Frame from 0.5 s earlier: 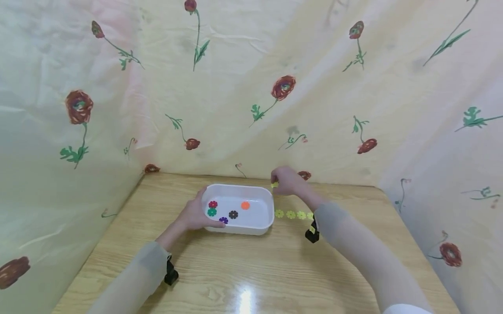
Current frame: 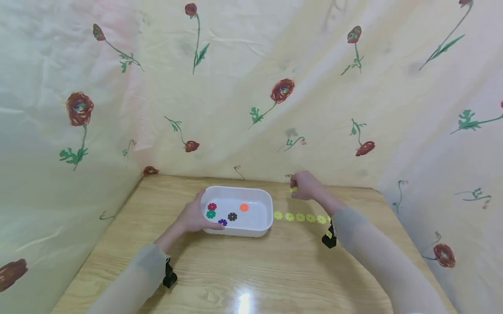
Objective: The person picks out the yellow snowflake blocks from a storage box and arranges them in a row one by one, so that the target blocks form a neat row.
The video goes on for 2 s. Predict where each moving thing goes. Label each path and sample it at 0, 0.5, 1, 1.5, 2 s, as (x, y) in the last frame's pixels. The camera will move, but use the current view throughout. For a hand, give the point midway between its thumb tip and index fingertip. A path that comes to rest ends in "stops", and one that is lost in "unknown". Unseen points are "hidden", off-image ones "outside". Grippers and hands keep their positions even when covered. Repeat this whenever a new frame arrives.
yellow snowflake block: (294, 189) (309, 191) (328, 199) (342, 208) (349, 215)
right hand: (302, 191) (318, 193) (335, 201) (350, 210) (359, 217)

